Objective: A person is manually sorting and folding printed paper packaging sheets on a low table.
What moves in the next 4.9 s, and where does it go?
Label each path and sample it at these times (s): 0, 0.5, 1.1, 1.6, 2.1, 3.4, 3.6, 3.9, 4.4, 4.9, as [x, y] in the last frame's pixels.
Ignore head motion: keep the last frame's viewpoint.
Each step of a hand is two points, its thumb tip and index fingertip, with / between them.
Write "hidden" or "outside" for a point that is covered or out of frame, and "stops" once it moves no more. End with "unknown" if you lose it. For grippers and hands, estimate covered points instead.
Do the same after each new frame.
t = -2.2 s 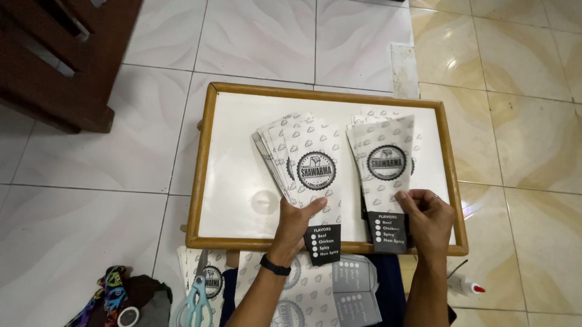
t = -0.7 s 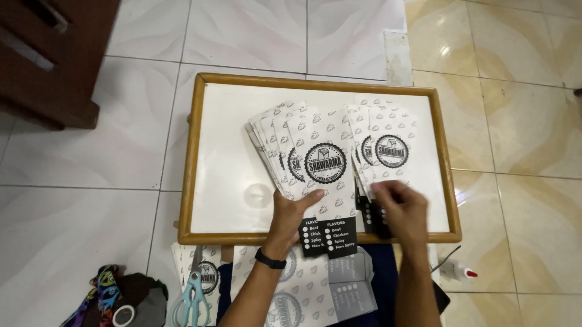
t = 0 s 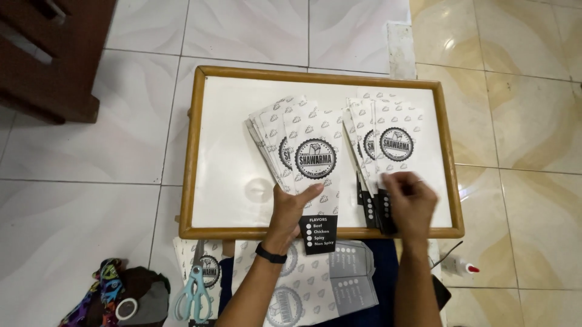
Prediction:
stack of folded shawarma wrappers: [307, 168] [298, 164] [297, 167] [300, 165] [295, 166] [272, 168] [254, 165] [272, 166] [262, 169] [279, 168]
left hand: [316, 196]/[299, 176] [315, 186]/[299, 171] [307, 168]/[298, 173] [315, 184]/[299, 171] [318, 174]/[312, 172] [295, 174]/[281, 167] [276, 180]/[261, 166] [298, 179]/[278, 160] [281, 180]/[269, 174] [308, 176]/[290, 167]
right hand: [380, 176]/[385, 181] [402, 172]/[409, 176] [348, 180]/[354, 181] [369, 176]/[376, 175] [397, 174]/[406, 174] [337, 179]/[348, 171] [334, 179]/[347, 168] [325, 173]/[332, 178] [328, 175]/[344, 166] [311, 185]/[320, 184]

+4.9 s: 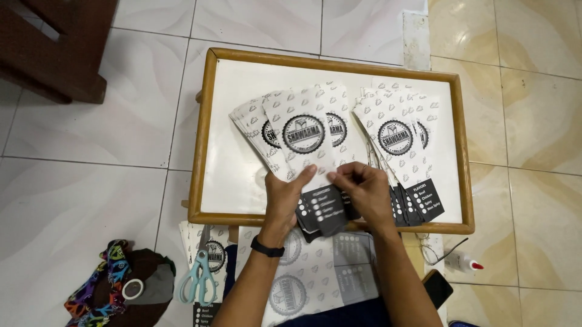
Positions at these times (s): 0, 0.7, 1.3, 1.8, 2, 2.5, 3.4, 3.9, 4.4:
stack of folded shawarma wrappers: [291, 159] [288, 159] [288, 160] [261, 163] [264, 161] [283, 161] [275, 160] [279, 163] [289, 158]
left hand: [321, 169]/[302, 159] [321, 162]/[303, 156] [321, 176]/[304, 165] [285, 173]/[275, 166] [287, 176]/[274, 168] [301, 170]/[293, 170] [295, 179]/[287, 173] [298, 169]/[294, 169] [315, 175]/[298, 163]
right hand: [323, 179]/[332, 178] [322, 179]/[332, 175] [312, 184]/[325, 181] [360, 162]/[370, 169] [346, 171]/[359, 174] [300, 199]/[314, 177] [354, 162]/[356, 158] [332, 173]/[340, 174] [310, 189]/[322, 182]

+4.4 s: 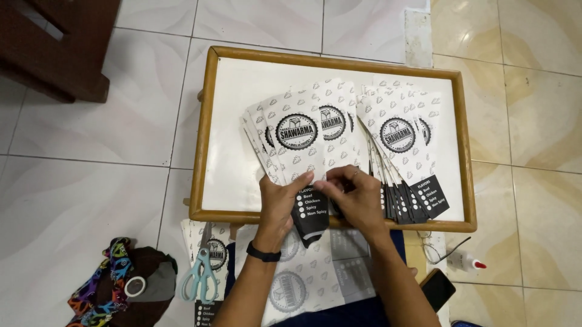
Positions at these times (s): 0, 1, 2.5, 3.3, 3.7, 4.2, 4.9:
stack of folded shawarma wrappers: [291, 156] [284, 169] [288, 171] [327, 141] [326, 149] [343, 146] [343, 146]
left hand: [318, 172]/[300, 161] [287, 174]/[280, 173] [300, 162]/[294, 165] [336, 141]/[299, 116] [338, 156]/[302, 134] [343, 162]/[301, 136] [356, 166]/[317, 137]
right hand: [312, 187]/[324, 180] [347, 165]/[356, 165] [326, 177]/[334, 173] [359, 164]/[362, 151] [361, 155]/[358, 153] [369, 183]/[413, 145] [383, 181]/[424, 142]

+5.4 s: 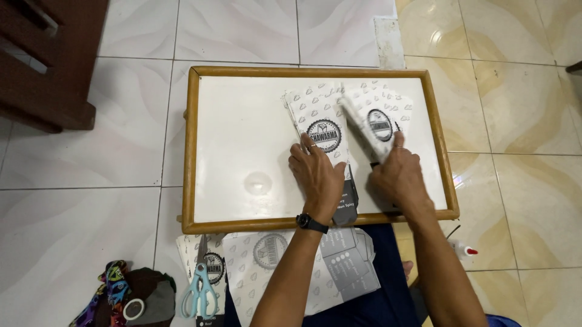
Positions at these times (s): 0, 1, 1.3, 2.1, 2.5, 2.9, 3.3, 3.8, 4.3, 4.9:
stack of folded shawarma wrappers: [384, 144] [414, 146] [409, 143] [422, 132] [440, 136] [409, 142] [403, 146] [392, 148] stops
left hand: [341, 165]/[303, 137] [393, 147]/[378, 142] [397, 149]/[387, 145] [395, 145]/[388, 143] [389, 145]/[379, 125] [394, 140]/[395, 138] [412, 141]/[378, 137] [352, 151]/[330, 120] [330, 157]/[307, 150] [341, 153]/[315, 139]
right hand: [378, 175]/[395, 141] [409, 155]/[423, 149] [388, 166]/[423, 136] [428, 157]/[436, 136] [440, 157]/[453, 138] [397, 150]/[400, 140] [394, 173]/[401, 155] [383, 169]/[408, 142] [321, 195]/[347, 159] [335, 187]/[355, 152]

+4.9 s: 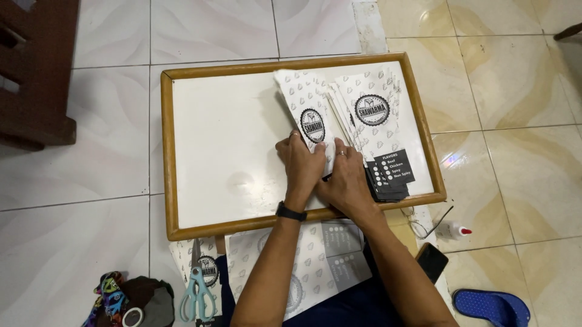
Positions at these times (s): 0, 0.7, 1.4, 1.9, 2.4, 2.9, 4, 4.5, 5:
stack of folded shawarma wrappers: [314, 134] [324, 118] [371, 135] [354, 150] stops
stack of folded shawarma wrappers: [376, 133] [376, 133] [379, 138] [359, 152] stops
stack of unfolded printed sheets: [298, 267] [298, 267] [298, 267] [298, 267] [299, 267] [286, 264] [313, 272] [288, 256] [240, 238]
left hand: [322, 145]/[295, 133] [339, 139]/[314, 128] [380, 160]/[353, 131] [255, 186]/[249, 169] [247, 273]/[232, 269] [253, 277]/[235, 266] [258, 279]/[258, 262] [161, 283]/[203, 260] outside/[185, 266]
right hand: [319, 180]/[337, 143] [349, 166]/[353, 148] [376, 153]/[402, 133] [371, 219]/[368, 210] [345, 239]/[360, 225] [347, 251]/[361, 233] [383, 278]/[387, 258] [362, 240]/[371, 217] [300, 236]/[307, 219]

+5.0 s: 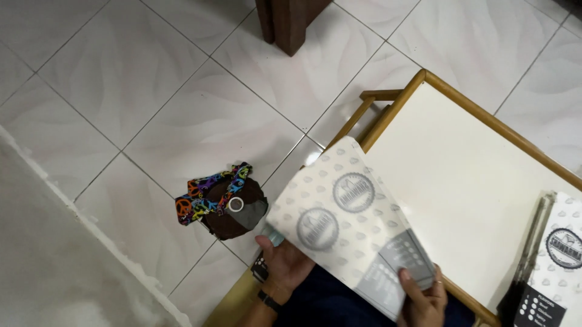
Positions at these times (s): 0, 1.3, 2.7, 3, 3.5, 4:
stack of unfolded printed sheets: [353, 227] [310, 227] [349, 231] [349, 229] [378, 200] [376, 195]
left hand: [258, 238]/[303, 211] [257, 231]/[250, 215] [280, 238]/[288, 213] [277, 242]/[286, 212] [282, 213]/[291, 221] [258, 165]/[259, 148]
right hand: [404, 272]/[418, 264] [361, 258]/[371, 247] [410, 272]/[423, 259] [412, 274]/[427, 261] [434, 258]/[459, 246] [438, 251]/[462, 235]

